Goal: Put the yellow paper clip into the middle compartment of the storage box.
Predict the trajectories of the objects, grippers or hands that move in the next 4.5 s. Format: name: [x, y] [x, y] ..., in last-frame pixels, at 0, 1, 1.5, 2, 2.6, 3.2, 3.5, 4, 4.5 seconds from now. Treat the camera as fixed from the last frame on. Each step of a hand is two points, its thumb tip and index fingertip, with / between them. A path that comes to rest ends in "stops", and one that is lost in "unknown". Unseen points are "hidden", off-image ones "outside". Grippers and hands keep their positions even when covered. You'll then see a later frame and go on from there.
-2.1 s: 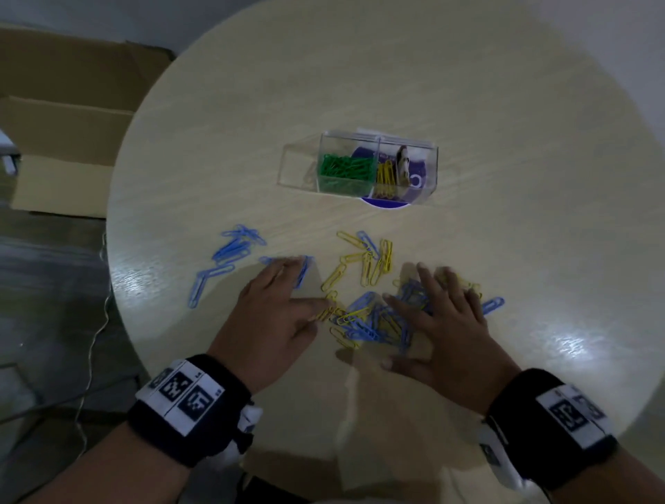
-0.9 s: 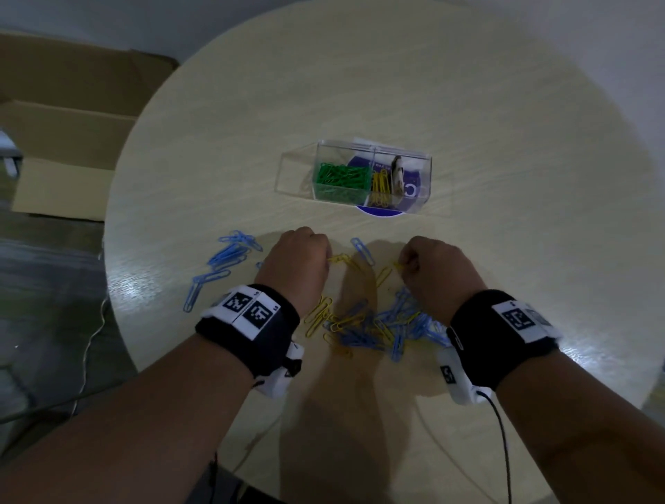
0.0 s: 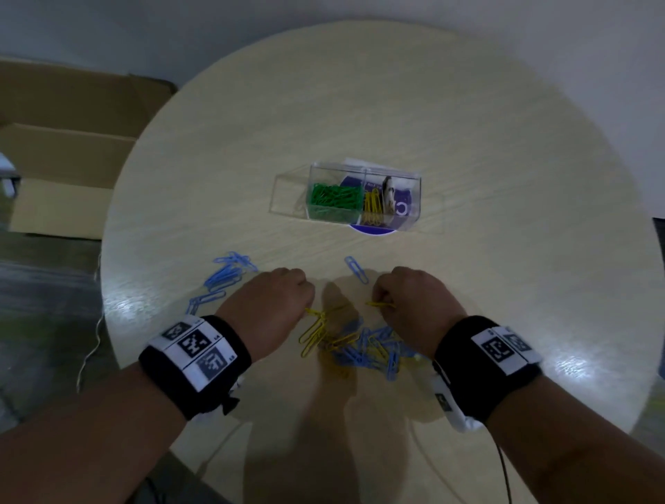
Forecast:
bunch of yellow paper clips: [381, 304] [422, 198] hidden hidden hidden hidden hidden hidden hidden
bunch of yellow paper clips: hidden hidden hidden hidden [309, 326] [310, 326] [301, 330] [309, 321] [352, 193]
bunch of yellow paper clips: hidden hidden hidden hidden [426, 318] [425, 325] [433, 323] [437, 334] [460, 268]
left hand: [298, 315]/[300, 311] [349, 160]/[347, 150] [321, 340]/[332, 326] [322, 356]/[324, 333] [299, 293]/[296, 288] [298, 334]/[304, 326] [291, 337]/[293, 330] [280, 354]/[282, 338] [353, 206]/[345, 210]
right hand: [385, 310]/[374, 302] [419, 209]/[422, 200] [443, 281]/[439, 267] [365, 396]/[371, 326] [450, 298]/[438, 296] [445, 331]/[441, 330] [446, 333]/[437, 321] [446, 348]/[450, 341] [469, 280]/[469, 281]

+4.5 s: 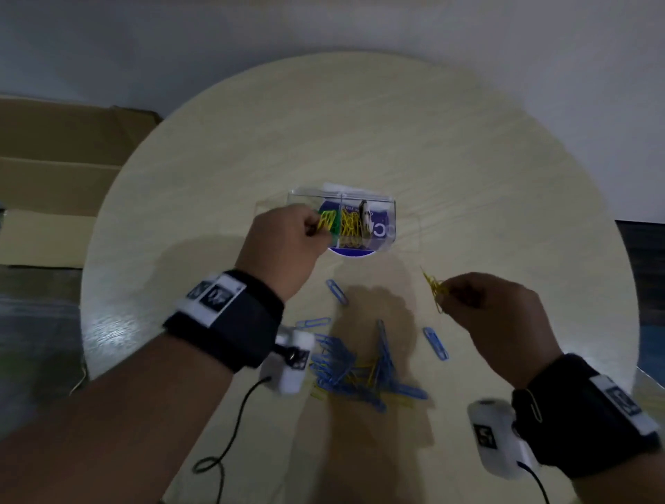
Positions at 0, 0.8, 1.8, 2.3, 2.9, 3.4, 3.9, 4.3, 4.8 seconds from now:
bunch of yellow paper clips: hidden hidden hidden hidden hidden hidden [291, 393] [283, 367] [275, 339]
bunch of yellow paper clips: hidden hidden hidden hidden [381, 306] [381, 306] [378, 310] [387, 318] [361, 353]
left hand: [327, 233]/[319, 237] [278, 269]/[286, 258] [290, 440]/[316, 409] [306, 356]/[323, 333] [302, 350]/[329, 324] [312, 354]/[327, 335] [279, 403]/[284, 387] [272, 386]/[277, 382] [265, 346]/[267, 339]
right hand: [443, 300]/[442, 301] [372, 208]/[378, 207] [391, 482]/[384, 408] [372, 371]/[375, 324] [393, 365]/[390, 323] [410, 335]/[407, 305] [397, 317]/[382, 304] [399, 322]/[388, 321] [376, 354]/[368, 349]

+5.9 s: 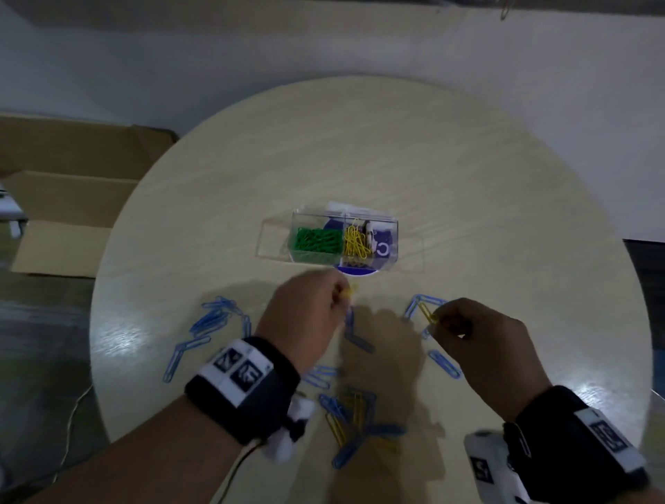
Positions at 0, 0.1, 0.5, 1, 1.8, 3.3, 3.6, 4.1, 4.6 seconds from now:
bunch of yellow paper clips: [347, 293] [351, 241] hidden hidden hidden hidden hidden hidden hidden
bunch of yellow paper clips: [427, 313] [429, 305] [403, 256] [352, 242] hidden hidden hidden hidden hidden
bunch of yellow paper clips: hidden hidden hidden hidden hidden [350, 363] [350, 363] [355, 359] [364, 349]
left hand: [348, 296]/[347, 293] [348, 251]/[345, 246] [317, 214]/[320, 207] [291, 238]/[292, 216] [315, 449]/[342, 430] [291, 421]/[297, 410] [297, 415]/[297, 411] [283, 421]/[282, 416] [293, 414]/[299, 406]
right hand: [432, 333]/[436, 328] [435, 324]/[438, 319] [401, 268]/[407, 256] [367, 250]/[358, 247] [386, 483]/[371, 433] [393, 469]/[390, 467] [373, 373]/[367, 361] [349, 365]/[360, 353] [377, 355]/[373, 347]

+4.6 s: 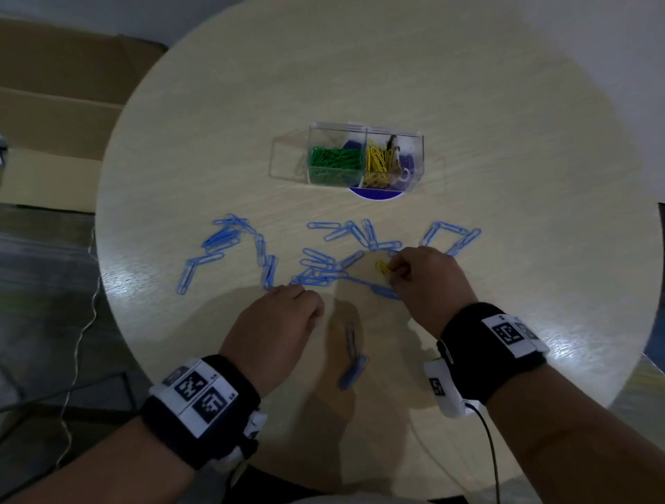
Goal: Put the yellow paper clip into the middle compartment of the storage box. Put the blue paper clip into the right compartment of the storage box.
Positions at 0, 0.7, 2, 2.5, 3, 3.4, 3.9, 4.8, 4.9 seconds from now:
bunch of blue paper clips: hidden hidden hidden [382, 250] [385, 252] [377, 244] [372, 263] [392, 270] [398, 264]
bunch of blue paper clips: [222, 237] [222, 237] [222, 237] [306, 267] [322, 256] [322, 244] [326, 256] [327, 263] [327, 263]
left hand: [311, 327]/[318, 319] [323, 293]/[344, 281] [189, 225]/[197, 209] [278, 254]/[284, 234] [342, 329]/[329, 320] [337, 279]/[306, 213] [327, 288]/[308, 247] [308, 291]/[307, 285] [312, 287]/[309, 279]
right hand: [396, 276]/[391, 269] [390, 287]/[386, 277] [447, 188]/[444, 168] [439, 252]/[438, 228] [405, 275]/[401, 271] [377, 269]/[395, 223] [375, 288]/[384, 247] [392, 276]/[391, 275] [398, 273]/[395, 270]

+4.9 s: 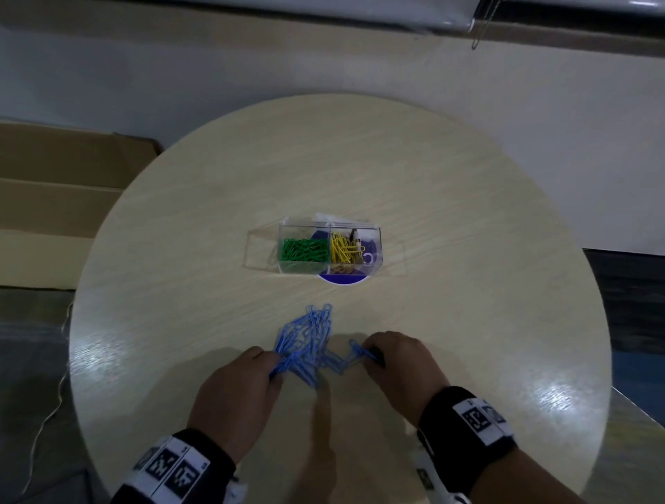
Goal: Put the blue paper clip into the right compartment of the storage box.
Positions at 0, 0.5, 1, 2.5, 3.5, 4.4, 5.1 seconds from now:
bunch of blue paper clips: [363, 352] [379, 232] [364, 250] [364, 250] [364, 250] hidden hidden
bunch of blue paper clips: [298, 350] [299, 347] [298, 347] [299, 346] [299, 349] [295, 348] [364, 247]
left hand: [282, 378]/[280, 369] [288, 365]/[287, 352] [288, 367]/[286, 359] [283, 378]/[286, 356] [284, 377]/[282, 357] [282, 375]/[281, 362] [371, 249]/[356, 267]
right hand: [365, 358]/[362, 355] [385, 237]/[388, 240] [376, 251]/[370, 240] [361, 216]/[360, 221] [369, 213]/[365, 209] [342, 239]/[350, 232] [419, 309]/[425, 299]

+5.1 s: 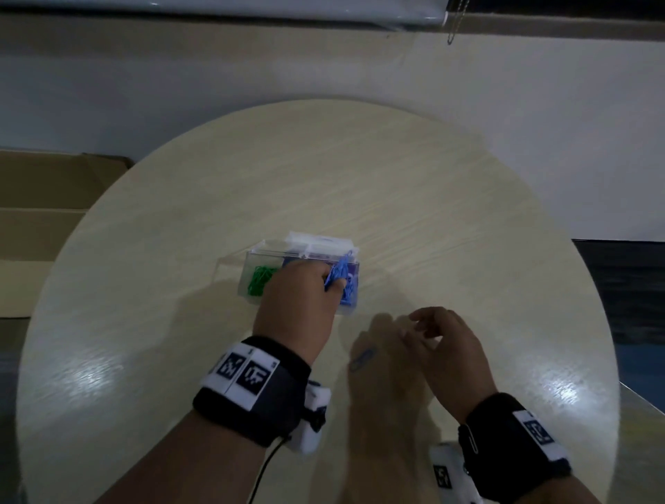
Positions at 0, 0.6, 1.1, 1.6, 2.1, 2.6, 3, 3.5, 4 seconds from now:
bunch of blue paper clips: hidden hidden [253, 382] [230, 376] [240, 410] [307, 298] hidden hidden hidden
bunch of blue paper clips: [362, 360] [362, 360] [362, 360] [349, 361] [314, 401] [382, 361] [389, 317] [340, 267] [341, 280]
left hand: [343, 275]/[328, 296] [287, 276]/[291, 262] [232, 306]/[234, 286] [230, 384]/[233, 372] [237, 425]/[234, 426] [314, 304]/[312, 305] [326, 262]/[330, 257] [307, 312]/[311, 310] [299, 310]/[310, 293]
right hand: [403, 335]/[409, 324] [351, 278]/[348, 259] [373, 298]/[359, 286] [351, 366]/[355, 366] [330, 434]/[329, 424] [392, 380]/[386, 372] [398, 332]/[394, 324] [350, 275]/[348, 271] [345, 279]/[346, 275]

